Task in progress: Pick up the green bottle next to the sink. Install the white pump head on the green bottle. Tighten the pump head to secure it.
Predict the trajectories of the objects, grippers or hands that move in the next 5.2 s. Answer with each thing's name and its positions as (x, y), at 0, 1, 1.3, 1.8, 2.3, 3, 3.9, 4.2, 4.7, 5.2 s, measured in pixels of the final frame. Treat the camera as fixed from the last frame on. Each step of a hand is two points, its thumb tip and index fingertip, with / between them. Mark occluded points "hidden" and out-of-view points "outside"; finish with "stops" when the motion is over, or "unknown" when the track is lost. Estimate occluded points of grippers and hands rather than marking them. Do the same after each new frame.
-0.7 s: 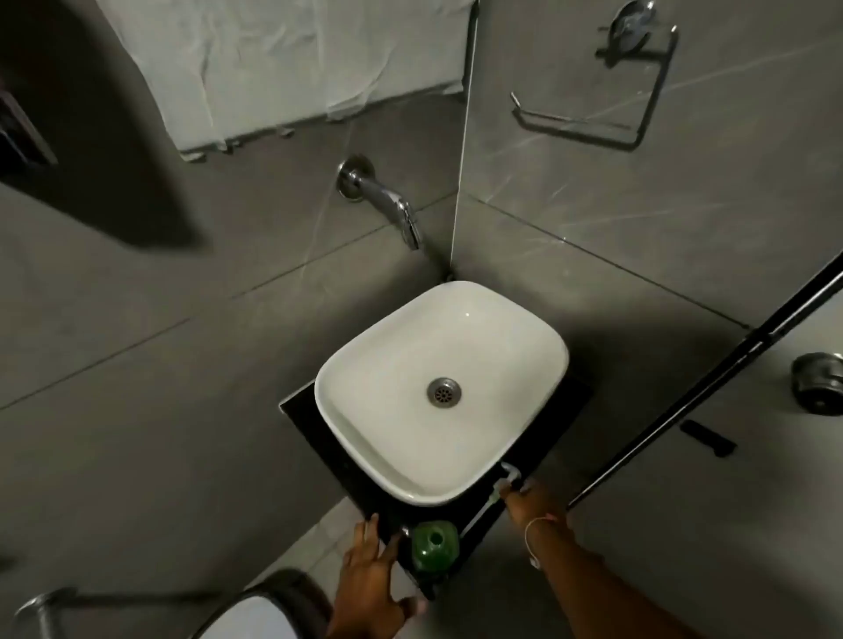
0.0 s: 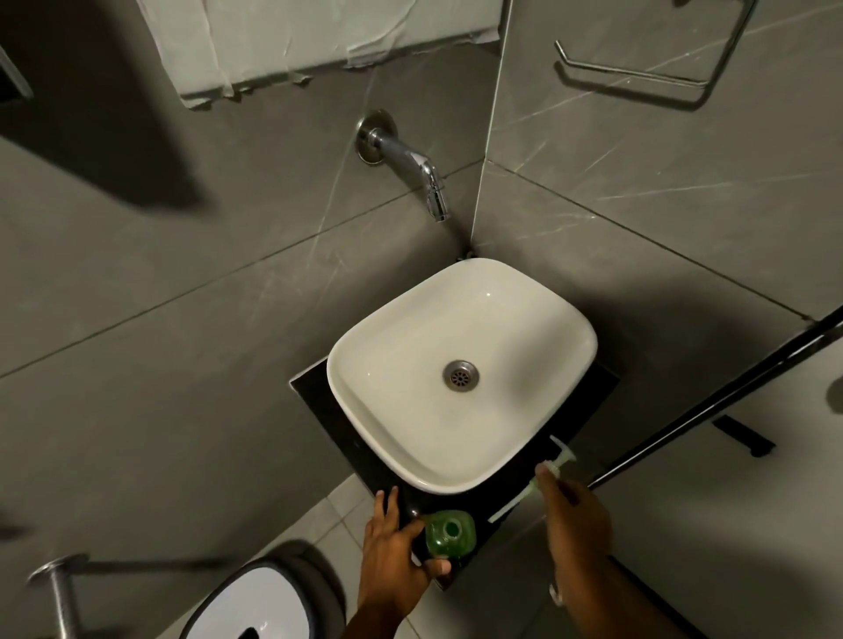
white pump head with tube: (545, 473) (445, 524) (447, 519) (449, 522) (448, 523) (459, 526) (453, 532) (452, 533) (456, 522) (460, 527)
right hand: (541, 467)/(538, 495) (439, 539)/(451, 505) (429, 538)/(455, 531) (446, 538)/(454, 520) (440, 544)/(457, 526) (422, 540)/(461, 528) (424, 540)/(462, 538) (433, 551)/(448, 519) (424, 540)/(462, 533) (427, 546)/(451, 520)

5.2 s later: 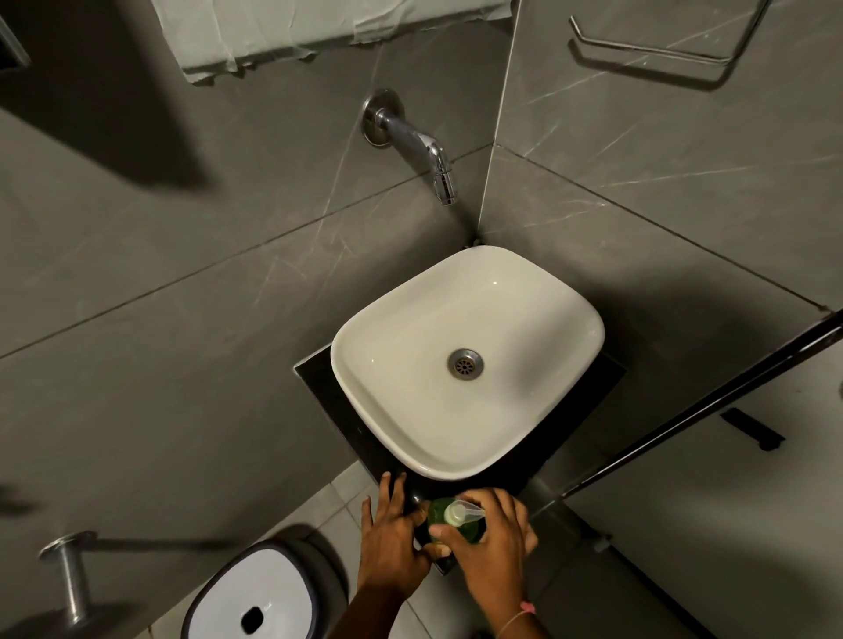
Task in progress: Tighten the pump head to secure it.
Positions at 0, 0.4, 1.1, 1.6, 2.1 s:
right hand: (427, 530)/(452, 505) (431, 535)/(450, 501) (437, 528)/(464, 520) (432, 546)/(460, 503) (445, 544)/(456, 490)

